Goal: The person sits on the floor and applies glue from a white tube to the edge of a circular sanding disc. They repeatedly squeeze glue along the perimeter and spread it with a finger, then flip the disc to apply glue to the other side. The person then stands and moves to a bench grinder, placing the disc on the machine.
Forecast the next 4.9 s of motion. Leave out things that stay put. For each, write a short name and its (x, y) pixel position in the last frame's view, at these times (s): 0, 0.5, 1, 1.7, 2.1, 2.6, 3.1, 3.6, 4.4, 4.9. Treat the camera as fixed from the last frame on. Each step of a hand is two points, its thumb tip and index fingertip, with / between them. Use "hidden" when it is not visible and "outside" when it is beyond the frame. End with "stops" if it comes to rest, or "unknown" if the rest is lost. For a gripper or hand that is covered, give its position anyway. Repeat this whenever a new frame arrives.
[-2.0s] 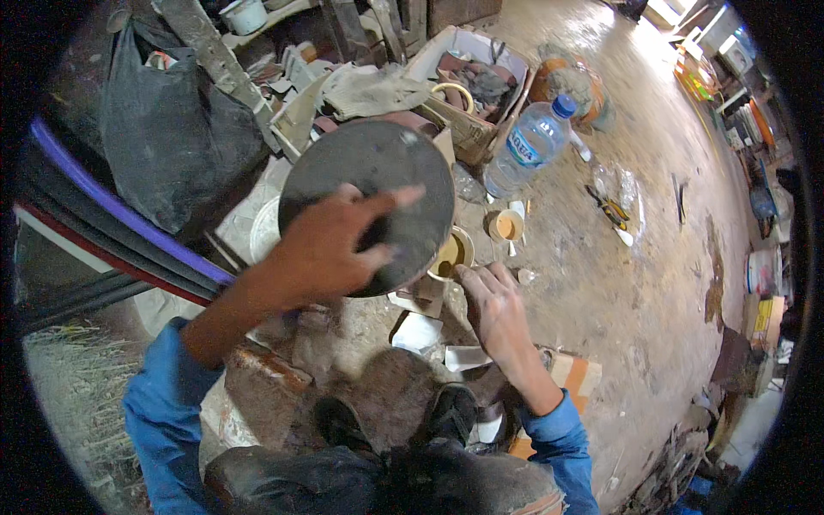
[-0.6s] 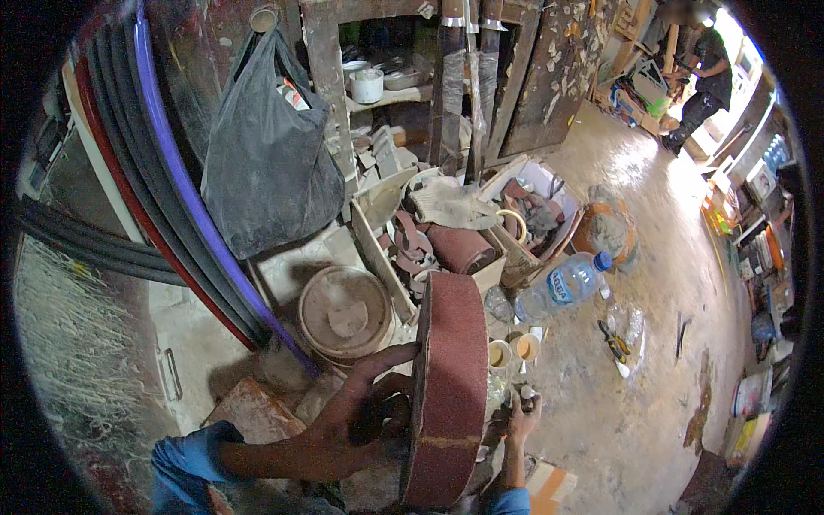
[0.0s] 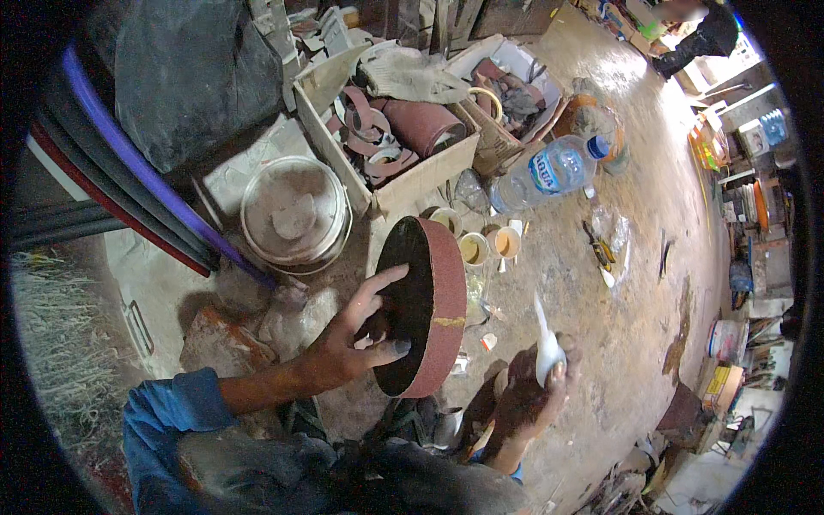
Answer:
black sanding disc with red abrasive rim: (420, 306) (409, 299) (409, 300) (410, 298) (408, 297) (406, 295) (406, 300) (408, 302) (381, 298) (393, 310)
small white glue bottle with long nozzle: (550, 355) (519, 379) (514, 377) (515, 376) (519, 376) (517, 376) (522, 382) (545, 370) (505, 294) hidden
left hand: (406, 349)/(403, 267) (403, 349)/(401, 270) (405, 352)/(403, 271) (406, 350)/(403, 269) (405, 347)/(401, 267) (400, 345)/(397, 264) (399, 350)/(394, 266) (396, 353)/(391, 267) (347, 325)/(354, 261) (361, 335)/(363, 263)
right hand: (553, 364)/(552, 344) (528, 378)/(552, 351) (519, 375)/(545, 349) (521, 371)/(545, 357) (525, 369)/(552, 350) (527, 368)/(544, 369) (529, 376)/(549, 373) (545, 361)/(560, 361) (506, 293)/(536, 296) (468, 244)/(468, 238)

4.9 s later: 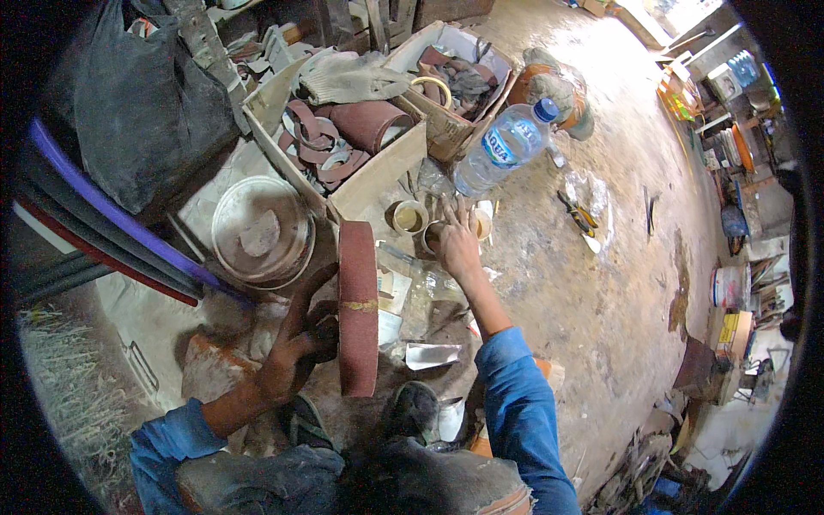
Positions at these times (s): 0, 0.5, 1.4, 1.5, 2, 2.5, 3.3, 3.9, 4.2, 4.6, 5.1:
black sanding disc with red abrasive rim: (358, 308) (381, 297) (394, 307) (393, 307) (395, 304) (396, 302) (397, 302) (390, 303) (376, 299) (373, 290) (334, 195)
left hand: (326, 336)/(325, 268) (359, 323)/(360, 261) (383, 338)/(381, 270) (385, 339)/(383, 271) (383, 335)/(378, 265) (385, 335)/(384, 267) (380, 333)/(382, 267) (373, 326)/(373, 266) (352, 318)/(355, 265) (349, 308)/(354, 250) (338, 229)/(354, 158)
right hand: (440, 232)/(440, 227) (440, 232)/(439, 225) (412, 311)/(411, 297) (410, 311)/(410, 298) (422, 309)/(419, 297) (433, 308)/(429, 297) (433, 307)/(427, 290) (494, 258)/(484, 250) (459, 241)/(465, 232) (446, 257)/(447, 247) (439, 281)/(431, 254)

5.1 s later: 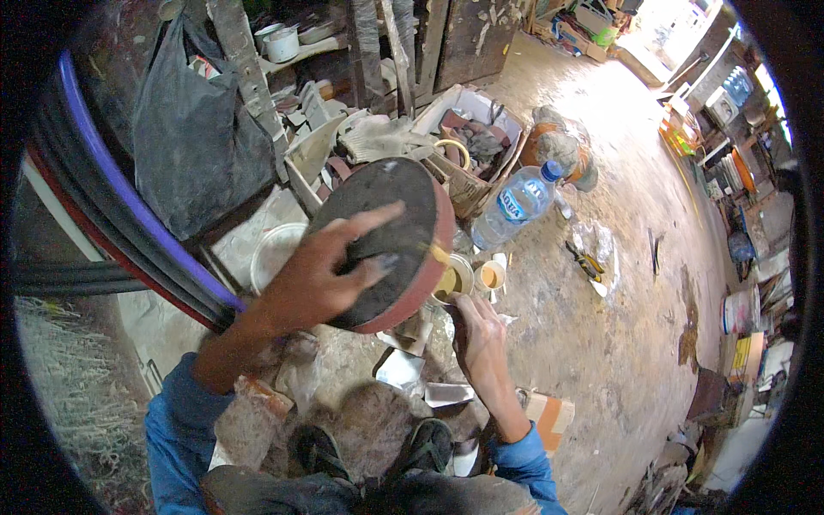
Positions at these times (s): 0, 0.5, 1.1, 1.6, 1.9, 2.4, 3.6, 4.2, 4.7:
black sanding disc with red abrasive rim: (380, 245) (363, 255) (342, 217) (423, 315) (391, 355) (393, 345) (388, 348) (389, 357) (390, 358)
small white glue bottle with long nozzle: (503, 321) (503, 321) (503, 321) (503, 321) (503, 321) (509, 321) (445, 365) (459, 397) (447, 405)
small white cup of yellow powder: (452, 279) (427, 293) (415, 287) (449, 289) (460, 289) stops
left hand: (382, 273)/(397, 215) (388, 309)/(411, 249) (379, 280)/(403, 237) (388, 360)/(403, 284) (387, 395)/(381, 339) (383, 389)/(407, 357) (372, 376)/(395, 354) (378, 388)/(380, 340) (379, 392)/(377, 347)
right hand: (460, 322)/(453, 299) (437, 337)/(427, 309) (435, 321)/(430, 301) (466, 301)/(467, 286) (495, 324)/(516, 319) (502, 319)/(517, 312) (440, 372)/(456, 352) (452, 396)/(464, 379) (433, 407)/(461, 397)

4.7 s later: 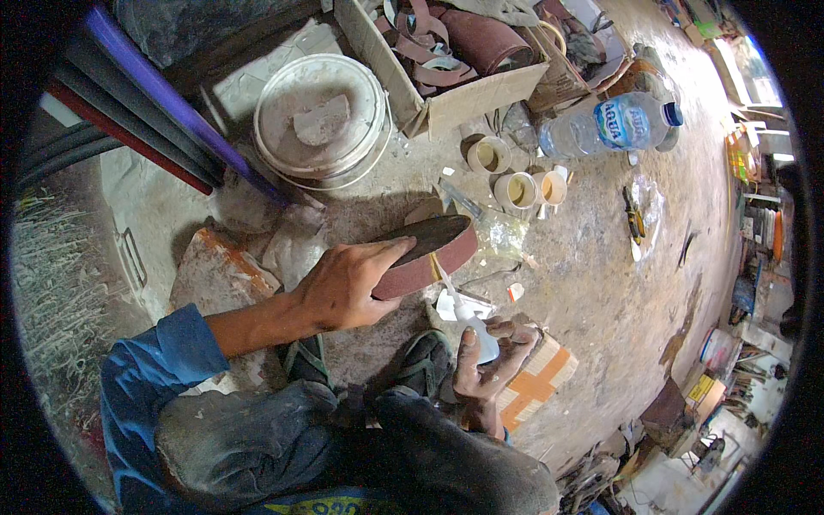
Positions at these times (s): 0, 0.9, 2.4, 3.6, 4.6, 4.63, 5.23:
black sanding disc with red abrasive rim: (420, 256) (421, 255) (425, 254) (422, 251) (501, 182) (499, 183) (477, 190)
small white glue bottle with long nozzle: (478, 339) (476, 337) (481, 348) (547, 245) hidden hidden hidden
left hand: (394, 297)/(407, 237) (395, 297)/(411, 237) (397, 295)/(407, 237) (398, 294)/(404, 238) (483, 224)/(476, 153) (484, 225)/(475, 156) (481, 244)/(474, 167)
right hand: (459, 335)/(495, 331) (459, 332)/(490, 330) (463, 338)/(498, 331) (555, 245)/(589, 245) (552, 188)/(557, 180) (558, 192)/(561, 184) (537, 191)/(540, 177)

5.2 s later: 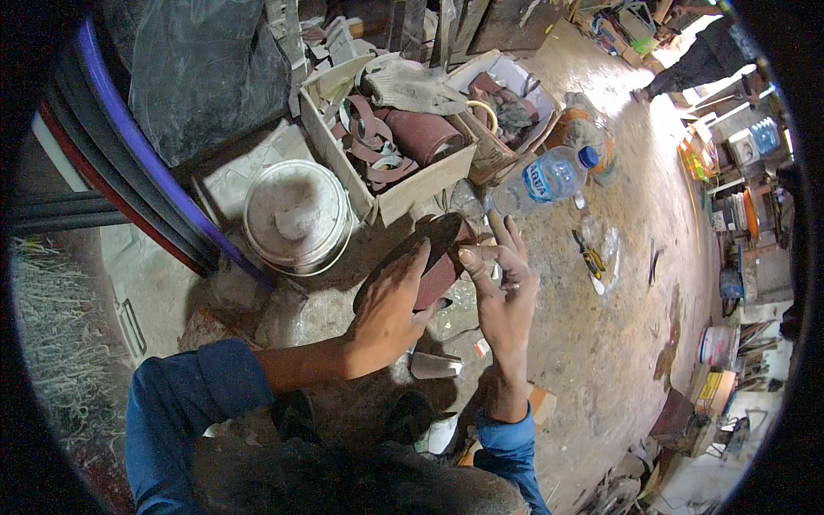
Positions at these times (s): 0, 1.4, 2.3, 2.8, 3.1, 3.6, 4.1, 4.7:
black sanding disc with red abrasive rim: (422, 264) (444, 256) (427, 265) (428, 259) (430, 258) (404, 236) (395, 163) (363, 164)
small white cup of yellow powder: hidden hidden hidden hidden hidden (467, 258) (461, 248) (428, 245)
left hand: (432, 306)/(418, 246) (440, 299)/(427, 234) (412, 299)/(421, 242) (409, 297)/(418, 239) (411, 294)/(419, 239) (389, 265)/(383, 220) (360, 227)/(381, 137) (389, 235)/(418, 196)
right hand: (463, 257)/(466, 246) (481, 251)/(476, 241) (471, 304)/(465, 275) (464, 307)/(457, 276) (448, 301)/(459, 278) (475, 277)/(483, 258) (470, 283)/(466, 265) (453, 293)/(440, 261)

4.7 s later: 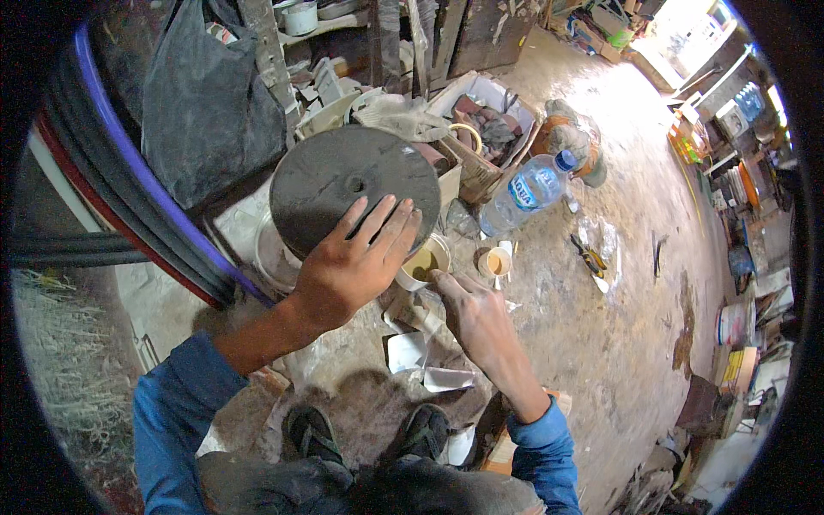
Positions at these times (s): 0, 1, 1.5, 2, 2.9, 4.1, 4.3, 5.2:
black sanding disc with red abrasive rim: (355, 196) (409, 400) (435, 363) (438, 356) (402, 361) (403, 403) (404, 403) (416, 409)
small white glue bottle with long nozzle: hidden hidden (507, 309) (507, 309) (507, 309) (482, 395) (482, 401) (500, 397)
small white cup of yellow powder: (424, 263) (469, 275) stops
left hand: (385, 256)/(406, 219) (373, 467)/(403, 360) (394, 407)/(420, 325) (387, 379)/(429, 360) (376, 363)/(387, 319) (380, 354)/(384, 336) (382, 357)/(385, 339) (390, 363)/(389, 343)
right hand: (449, 304)/(435, 275) (473, 287)/(473, 286) (530, 358)/(530, 311) (471, 370)/(498, 330) (457, 360)/(461, 339) (475, 389)/(488, 378) (472, 399)/(489, 385) (498, 391)/(523, 385)

